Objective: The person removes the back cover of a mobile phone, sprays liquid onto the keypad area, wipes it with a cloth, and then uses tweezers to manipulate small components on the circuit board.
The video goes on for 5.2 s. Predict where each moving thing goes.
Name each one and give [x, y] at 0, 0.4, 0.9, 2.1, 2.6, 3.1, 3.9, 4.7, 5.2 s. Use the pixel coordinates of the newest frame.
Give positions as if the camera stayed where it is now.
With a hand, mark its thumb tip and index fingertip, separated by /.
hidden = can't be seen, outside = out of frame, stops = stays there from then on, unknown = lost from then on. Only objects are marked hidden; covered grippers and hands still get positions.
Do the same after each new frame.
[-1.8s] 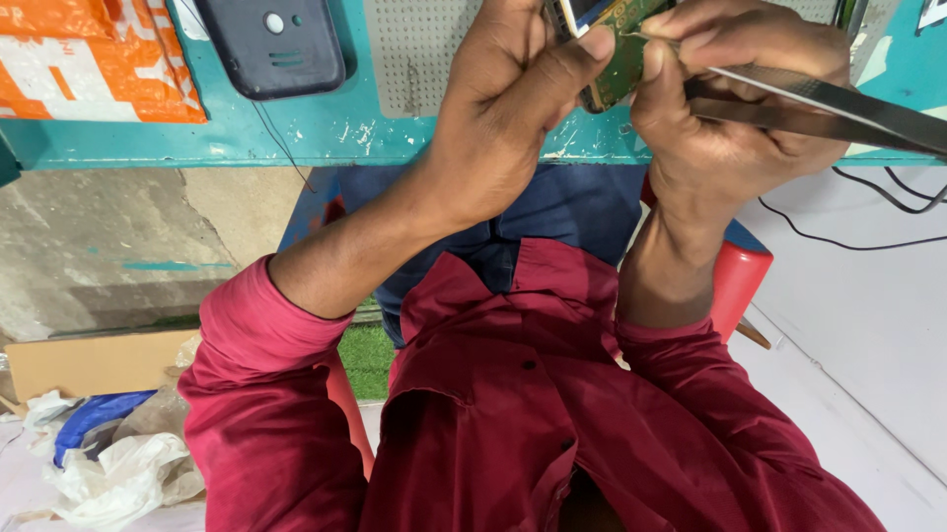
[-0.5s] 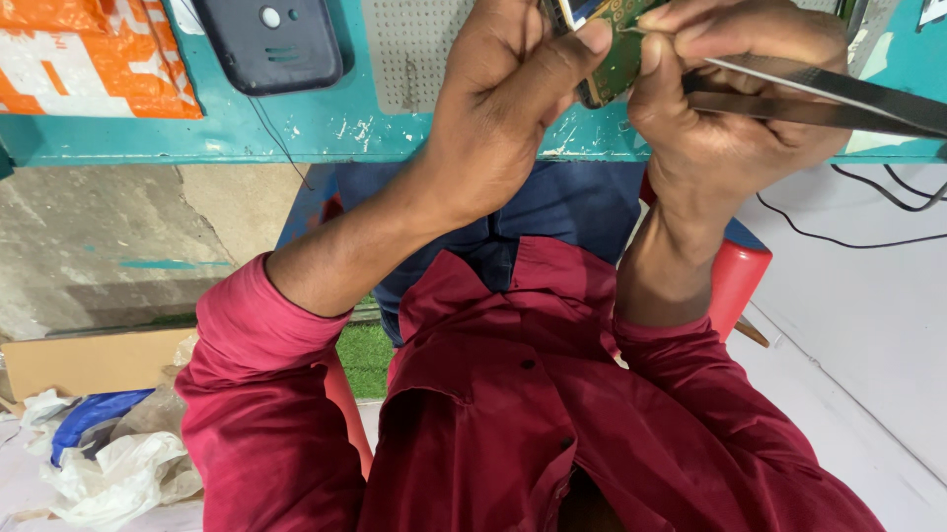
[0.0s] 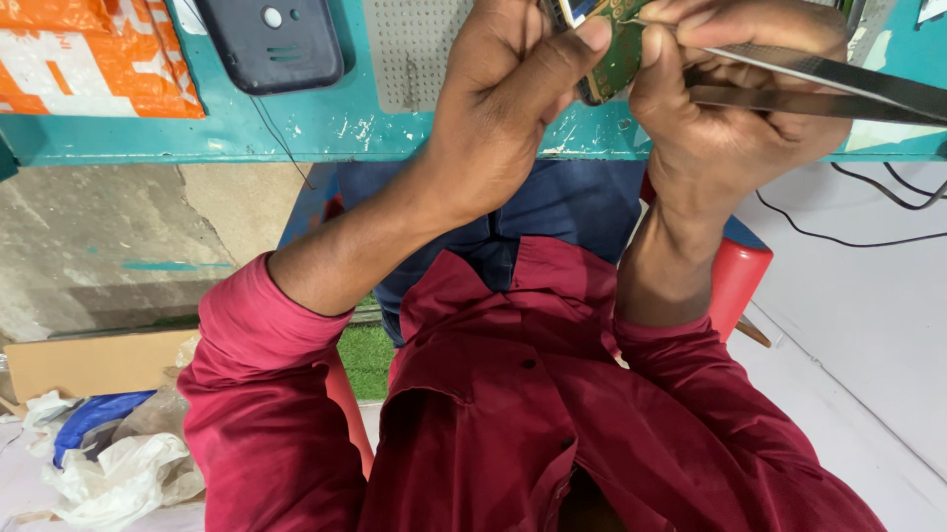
left hand: [593, 29]/[582, 43] [592, 32]/[589, 38] [589, 31]/[586, 37] [588, 26]/[562, 73] [588, 22]/[551, 95] [589, 24]/[553, 83] [588, 23]/[560, 81] [589, 27]/[579, 58] [588, 25]/[558, 90]

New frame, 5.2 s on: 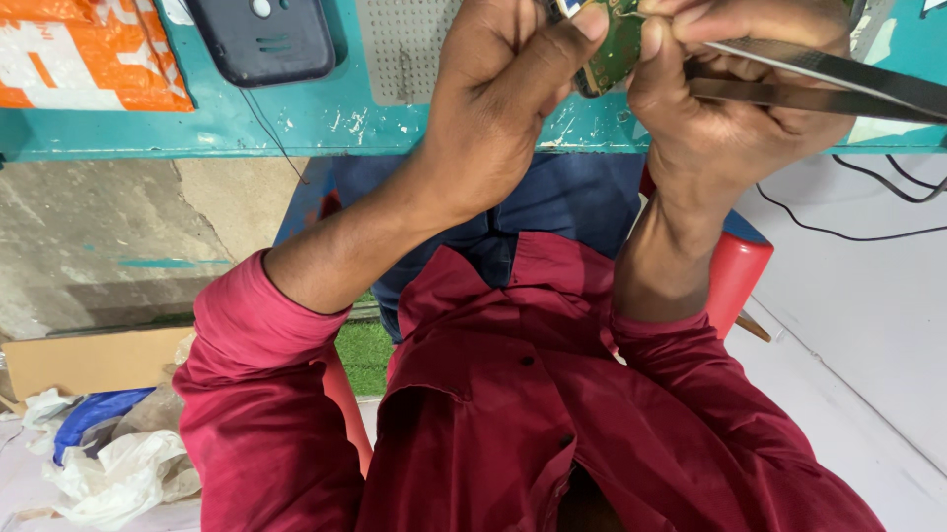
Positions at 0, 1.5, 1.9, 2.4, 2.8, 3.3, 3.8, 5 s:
opened mobile phone with green circuit board: [614, 18] [612, 16] [611, 16] [609, 15] outside [596, 7] outside [603, 5]
metal tweezers: [814, 81] [819, 72] [822, 68] [838, 65] [836, 63] [824, 35] [793, 69] [784, 48]
left hand: [587, 15]/[556, 82] [583, 20]/[585, 32] [584, 18]/[569, 55] [581, 18]/[582, 18] [577, 30]/outside [578, 57]/outside [590, 34]/outside [592, 54]/outside
right hand: [634, 20]/[711, 21] [642, 10]/[719, 16] [643, 5]/[719, 15] [709, 30]/[781, 23] [726, 29]/outside [710, 10]/[831, 3] [686, 43]/[790, 29] [660, 31]/[776, 11]

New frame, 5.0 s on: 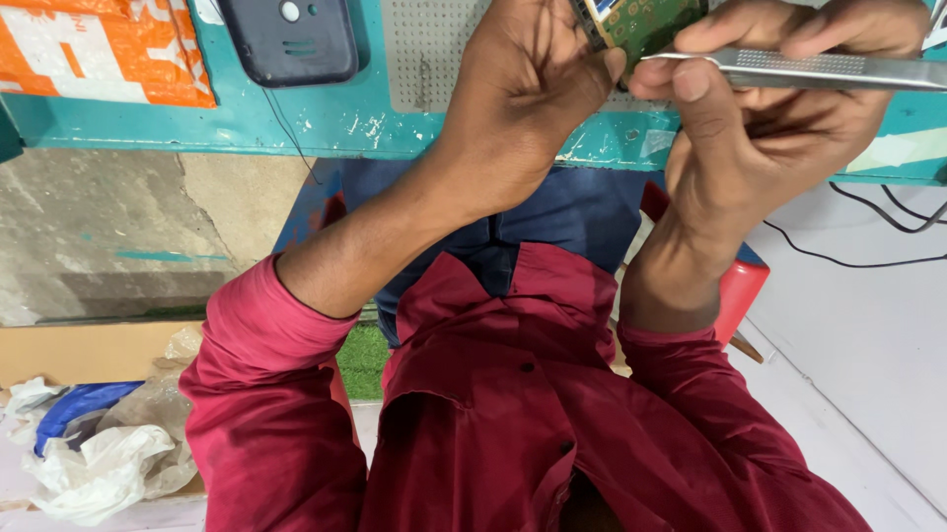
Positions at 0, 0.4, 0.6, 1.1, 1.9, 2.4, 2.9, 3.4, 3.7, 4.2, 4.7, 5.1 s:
opened mobile phone with green circuit board: [636, 18] [639, 17] [644, 17] [649, 26] [649, 29] [654, 39] stops
metal tweezers: [814, 69] [820, 78] [813, 92] [813, 125] [821, 128] [837, 103] [835, 116] [833, 122] [830, 119] [830, 127] [827, 125] [823, 138]
left hand: [620, 65]/outside [620, 60]/outside [614, 49]/outside [620, 39]/[592, 54] [632, 46]/[630, 31] [628, 73]/[626, 5] [637, 72]/outside [644, 69]/outside [640, 73]/outside [640, 73]/[631, 4] stops
right hand: [691, 46]/[809, 33] [709, 46]/[821, 41] [687, 49]/[806, 50] [674, 57]/[784, 67] [705, 56]/[806, 78] [728, 40]/[837, 47] [712, 38]/[816, 62] [706, 38]/[812, 66] [704, 35]/[806, 64] [702, 43]/[803, 69] stops

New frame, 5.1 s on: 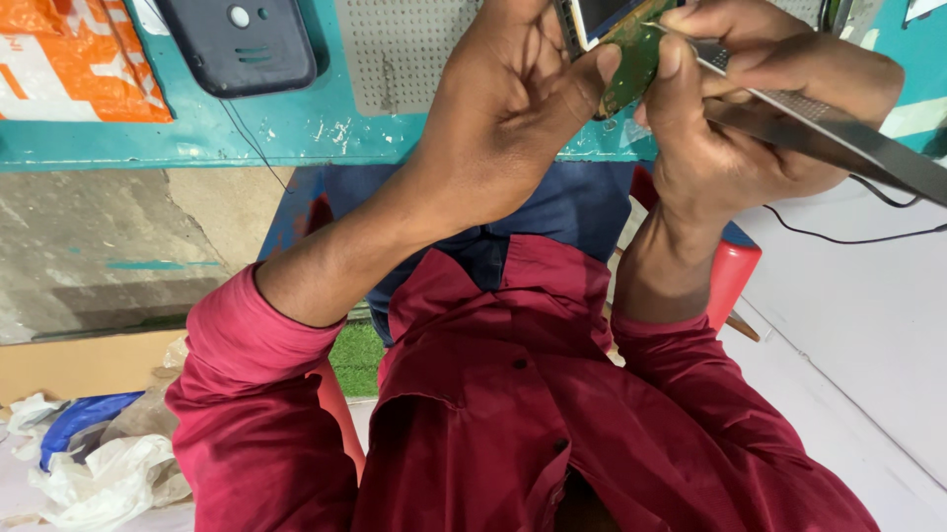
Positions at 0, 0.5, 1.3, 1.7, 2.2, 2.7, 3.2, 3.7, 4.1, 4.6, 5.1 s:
left hand: [610, 60]/outside [608, 63]/outside [612, 66]/outside [611, 60]/[593, 13] [611, 56]/[589, 44] [610, 57]/[594, 29] [609, 56]/[583, 50] stops
right hand: [672, 31]/[779, 51] [667, 34]/[772, 54] [663, 42]/[764, 51] [666, 36]/[772, 52] [662, 32]/[766, 49] [658, 33]/[762, 47] [661, 31]/[763, 50] [663, 33]/[761, 50] [662, 33]/[759, 50] [666, 38]/[766, 56] [661, 31]/[759, 53]

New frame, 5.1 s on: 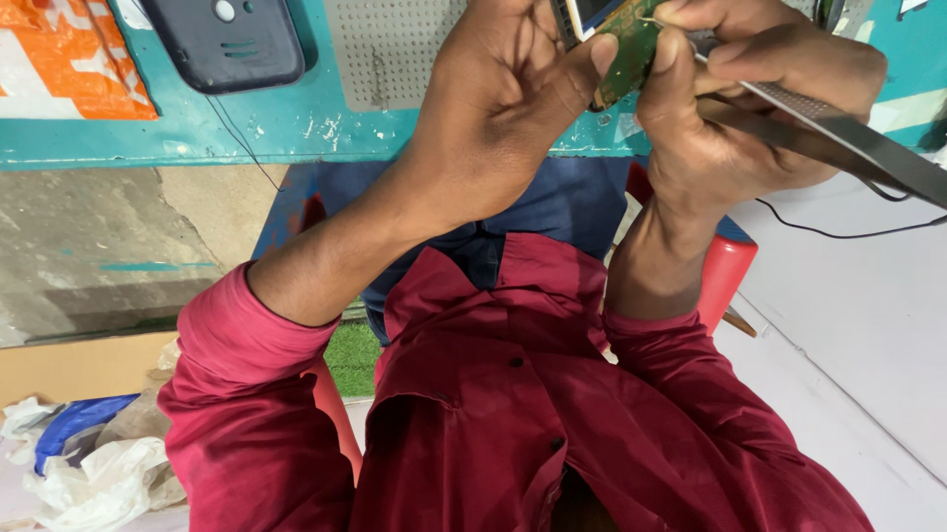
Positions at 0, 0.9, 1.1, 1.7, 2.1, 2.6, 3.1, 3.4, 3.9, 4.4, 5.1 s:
metal tweezers: [805, 121] [805, 118] [807, 114] [801, 116] [805, 113] [804, 108] [807, 108] [811, 106] [812, 104] [815, 102] [828, 92]
left hand: [603, 51]/[581, 42] [600, 54]/[571, 55] [602, 51]/[573, 55] [599, 54]/[575, 39] [603, 55]/[581, 37] [599, 53]/[570, 56] [598, 56]/[569, 49] [597, 52]/[557, 68] [600, 51]/[568, 58] stops
right hand: [654, 25]/[752, 47] [659, 26]/[751, 47] [659, 23]/[749, 45] [657, 20]/[750, 42] [666, 23]/[756, 44] [661, 19]/[753, 39] [656, 12]/[748, 37] [654, 12]/[749, 33] [660, 7]/[750, 32] [666, 14]/[758, 33] [687, 26]/[783, 24]

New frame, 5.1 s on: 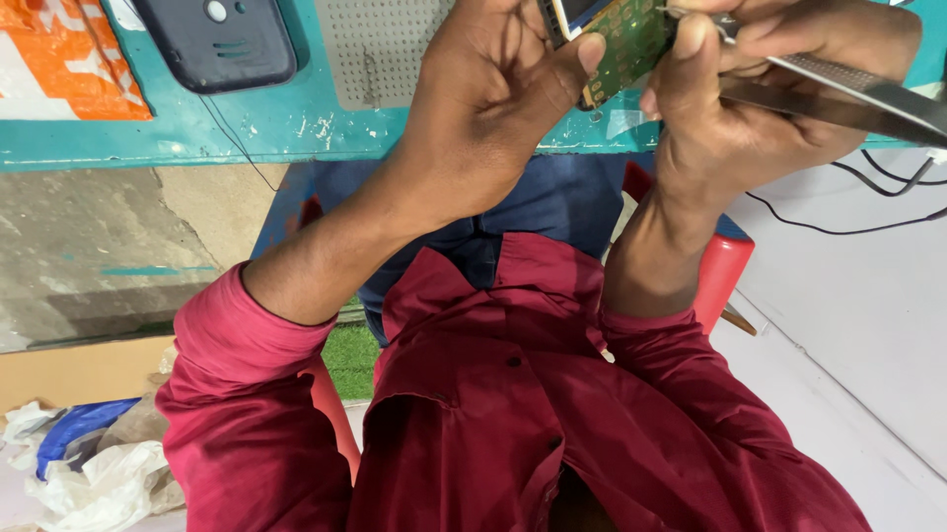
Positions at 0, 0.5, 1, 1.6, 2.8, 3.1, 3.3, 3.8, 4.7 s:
metal tweezers: [820, 90] [790, 119] [788, 112] [787, 110] [790, 106] [791, 106] [792, 105] [792, 107] [786, 119]
left hand: [590, 51]/[564, 54] [600, 53]/[587, 16] [601, 54]/[578, 44] [598, 52]/[565, 63] [596, 49]/[560, 60] [594, 52]/[560, 62] [594, 50]/[563, 56] [592, 48]/outside [596, 49]/outside
right hand: [679, 26]/[774, 24] [644, 21]/[730, 39] [644, 12]/[733, 35] [636, 16]/[730, 35] [638, 8]/[731, 29] [636, 8]/[728, 32] [632, 8]/[722, 30] [626, 4]/[717, 20] [626, 7]/[711, 33]

